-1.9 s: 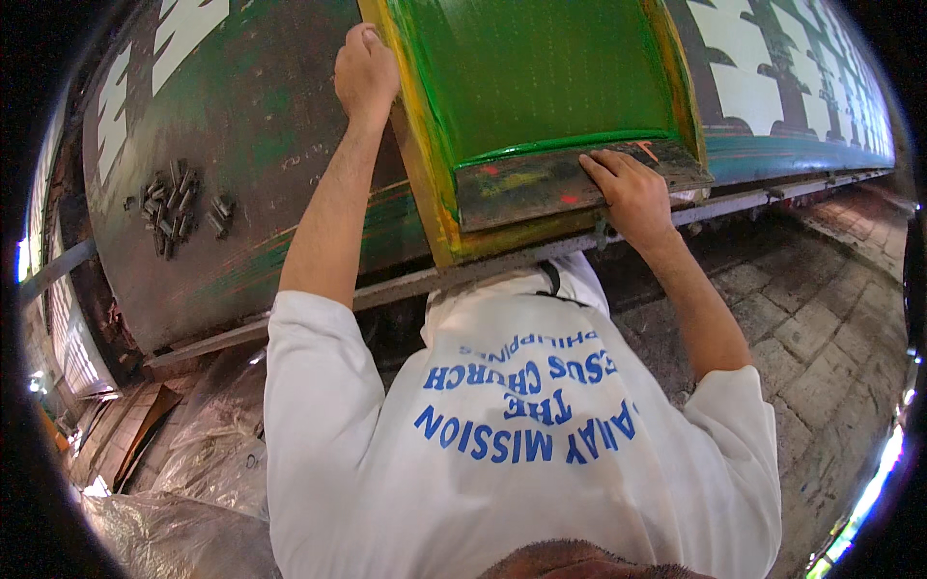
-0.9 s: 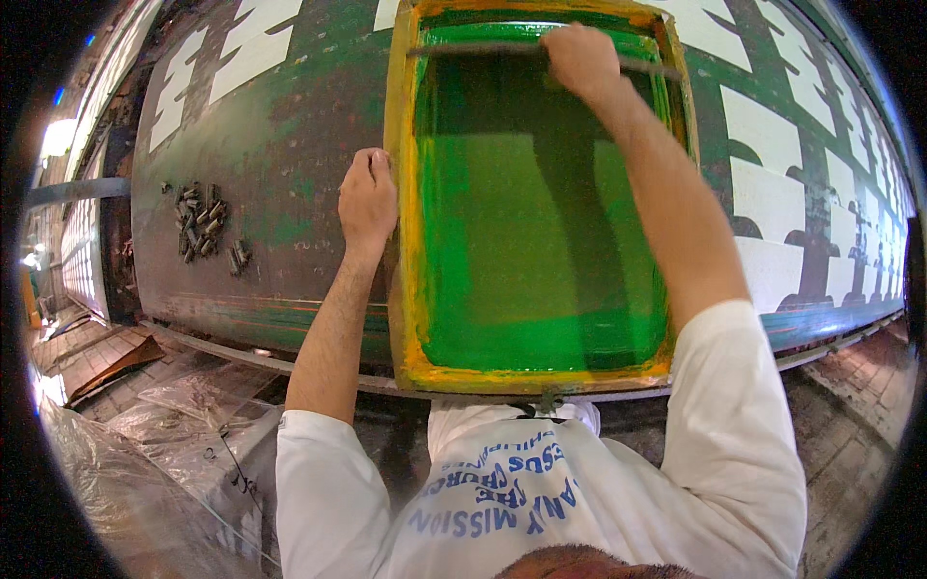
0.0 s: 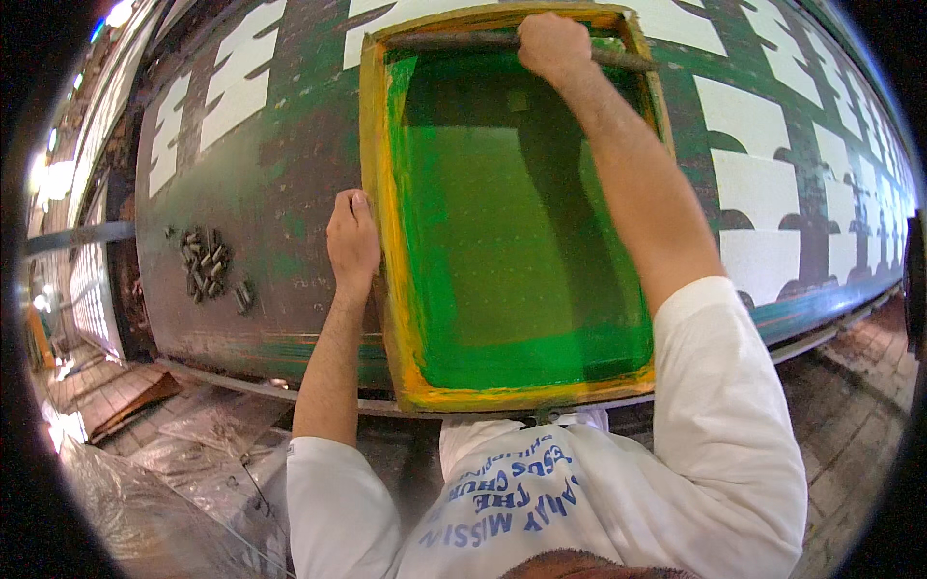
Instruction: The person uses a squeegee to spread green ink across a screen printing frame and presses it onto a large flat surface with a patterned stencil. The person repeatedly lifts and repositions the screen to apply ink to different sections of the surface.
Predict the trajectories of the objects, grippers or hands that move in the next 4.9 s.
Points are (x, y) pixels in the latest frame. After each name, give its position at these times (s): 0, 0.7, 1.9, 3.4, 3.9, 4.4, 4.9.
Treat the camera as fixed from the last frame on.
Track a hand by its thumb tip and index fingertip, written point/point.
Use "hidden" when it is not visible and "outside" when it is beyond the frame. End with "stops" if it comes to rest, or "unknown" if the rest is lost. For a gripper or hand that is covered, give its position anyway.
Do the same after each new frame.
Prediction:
yellow screen printing frame with green mesh: (519, 210) (519, 231) (545, 228) (759, 218) (703, 216) (732, 226) (738, 226)
paint-stained dark squeegee: (521, 46) (550, 304) (548, 393) (764, 353) (760, 356) (754, 344) (749, 338)
left hand: (357, 195)/(360, 195) (369, 174)/(370, 169) (352, 173)/(340, 167) (644, 149)/(616, 142) (637, 146)/(606, 137) (654, 147)/(628, 137) (653, 144)/(629, 133)
right hand: (531, 46)/(533, 42) (564, 317)/(563, 308) (652, 330)/(668, 303) (801, 300)/(807, 275) (795, 324)/(805, 297) (763, 351)/(762, 329) (762, 347)/(758, 323)

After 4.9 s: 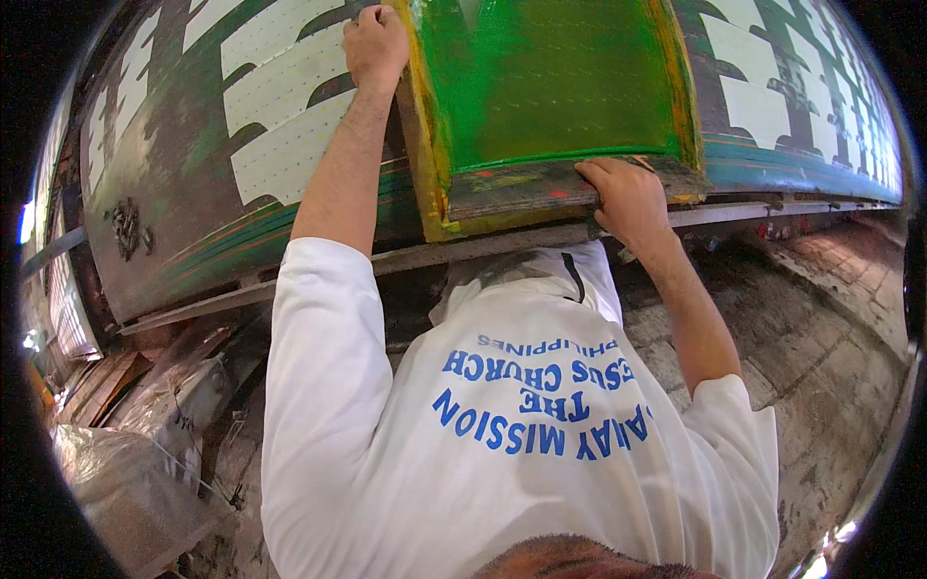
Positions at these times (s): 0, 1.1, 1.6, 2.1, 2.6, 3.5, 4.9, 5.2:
yellow screen printing frame with green mesh: (550, 65) (540, 48) (534, 50) (538, 41) (539, 36) (546, 32) (733, 85) (735, 90)
paint-stained dark squeegee: (572, 185) outside outside (581, 165) (583, 175) (573, 211) (755, 196) (750, 196)
left hand: (385, 9)/(376, 10) (364, 36)/(368, 40) (369, 25)/(375, 28) (381, 15)/(381, 18) (397, 15)/(379, 18) (360, 29)/(348, 35) outside outside
right hand: (606, 200)/(585, 166) outside outside (609, 164)/(592, 150) (626, 187)/(595, 164) (661, 132)/(672, 122) (788, 144)/(791, 128) (785, 142)/(789, 128)

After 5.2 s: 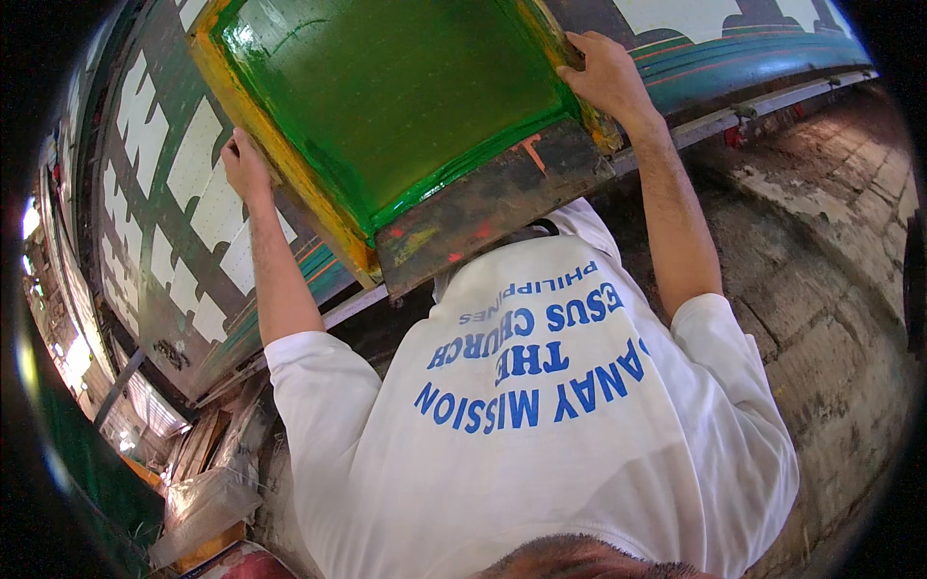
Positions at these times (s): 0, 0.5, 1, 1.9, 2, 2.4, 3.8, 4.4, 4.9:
yellow screen printing frame with green mesh: (398, 87) (414, 92) (415, 83) (382, 66) (382, 64) (383, 64) (421, 96) (402, 71) (394, 59)
paint-stained dark squeegee: (490, 206) (479, 214) (474, 197) (351, 6) outside outside (469, 178) (488, 214) (488, 215)
left hand: (237, 129)/(240, 137) (243, 126)/(250, 126) (250, 116)/(260, 117) (247, 134)/(261, 129) (247, 135)/(261, 134) (249, 134)/(257, 137) (249, 118)/(248, 120) (243, 130)/(238, 136) (244, 142)/(239, 147)
right hand: (563, 66)/(571, 33) (521, 229)/(481, 207) (518, 192)/(472, 170) (360, 6)/(358, 1) outside outside (486, 181)/(479, 173) (551, 174)/(531, 136) (555, 73)/(559, 38)

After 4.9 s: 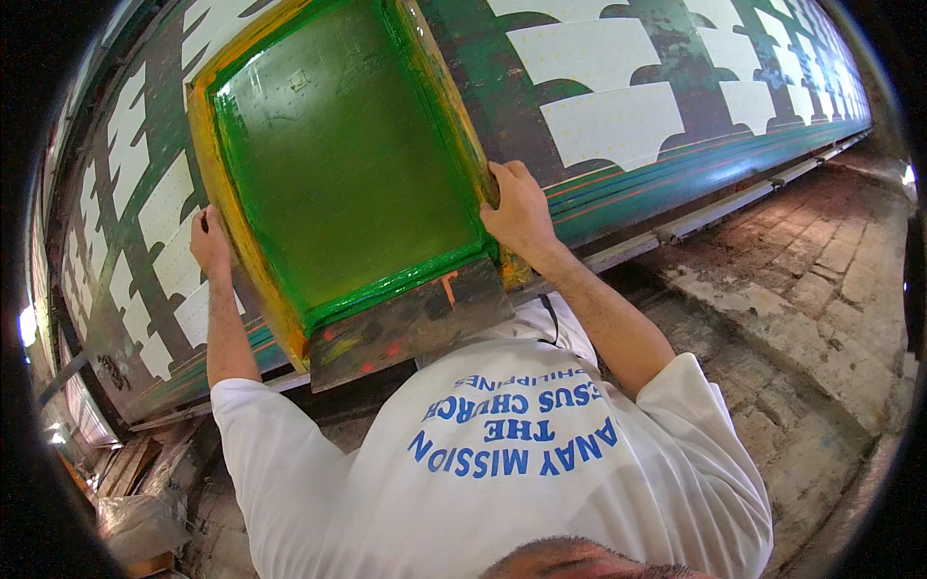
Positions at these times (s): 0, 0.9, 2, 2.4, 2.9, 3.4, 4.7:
yellow screen printing frame with green mesh: (348, 166) (563, 107) (574, 115) (590, 109) (590, 99) (581, 85) (583, 102)
paint-stained dark squeegee: (410, 324) (649, 229) (632, 228) (635, 208) (623, 174) outside (626, 192)
left hand: (210, 207)/(206, 208) (351, 74)/(339, 79) (421, 63)/(408, 66) (430, 57)/(417, 66) (435, 58)/(426, 69) (429, 69)/(421, 81) (431, 59)/(416, 67)
right hand: (483, 202)/(493, 167) (683, 122)/(687, 93) (658, 237)/(643, 219) (670, 212)/(646, 192) (653, 182)/(629, 157) outside (648, 190)/(629, 174)

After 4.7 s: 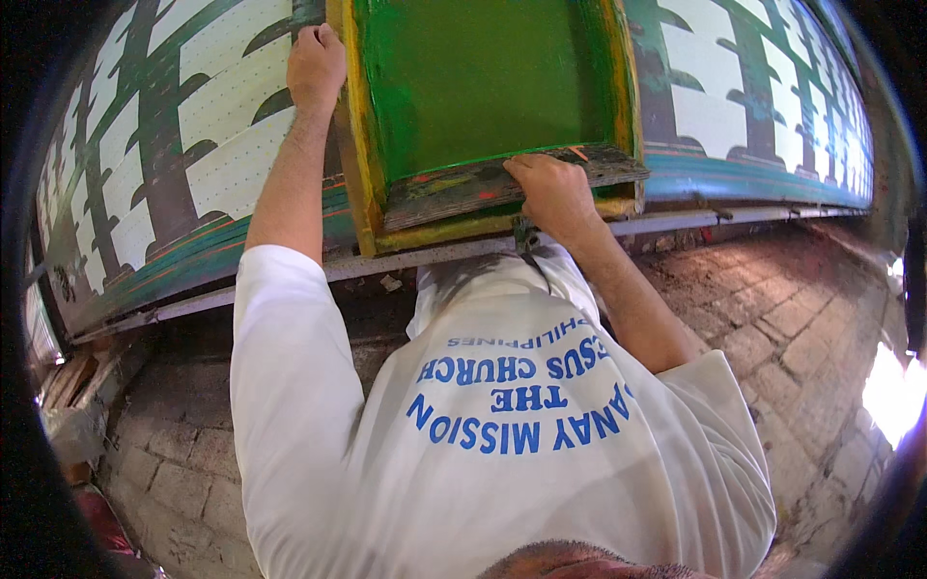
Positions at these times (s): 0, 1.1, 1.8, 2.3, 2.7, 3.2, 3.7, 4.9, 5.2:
yellow screen printing frame with green mesh: (490, 80) (494, 62) (511, 52) (671, 91) (693, 103) (647, 101) (675, 97) (682, 82) (680, 84)
paint-stained dark squeegee: (514, 182) (537, 213) (571, 213) (718, 196) (734, 201) (731, 200) (713, 190) outside outside
left hand: (328, 26)/(320, 33) (314, 36)/(299, 43) (309, 32)/(287, 36) outside (579, 4)/outside (579, 6)/(553, 1) (599, 12)/(577, 3) (600, 18)/(580, 20) (598, 17)/(579, 19)
right hand: (530, 183)/(510, 161) (609, 140)/(624, 115) (643, 125)/(649, 114) (743, 130)/(744, 121) (757, 146)/(756, 140) (739, 190)/(745, 166) (721, 196)/(712, 176) outside outside

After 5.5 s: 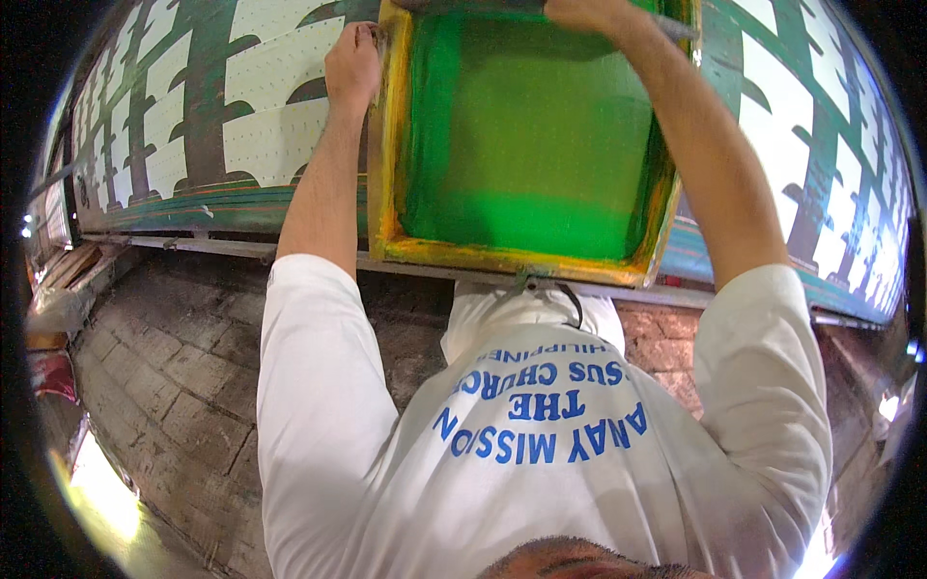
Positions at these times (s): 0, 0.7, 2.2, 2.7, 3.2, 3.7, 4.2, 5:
yellow screen printing frame with green mesh: (533, 123) (534, 111) (581, 68) (739, 168) (745, 175) (721, 171) (751, 156) (744, 153)
paint-stained dark squeegee: (547, 6) (530, 223) (544, 274) (717, 284) (712, 285) (735, 291) (744, 262) (766, 56)
left hand: (365, 26)/(373, 27) (392, 18)/(376, 17) (368, 18)/(346, 21) (653, 44)/(613, 26) (659, 57)/(624, 39) (679, 70)/(650, 53) (685, 70)/(666, 62) (677, 75)/(658, 73)
right hand: (553, 9)/(553, 6) (537, 235)/(526, 217) (679, 213)/(693, 196) (788, 235)/(793, 221) (788, 244)/(799, 232) (739, 305)/(737, 287) (747, 260)/(749, 247) (772, 65)/(768, 62)

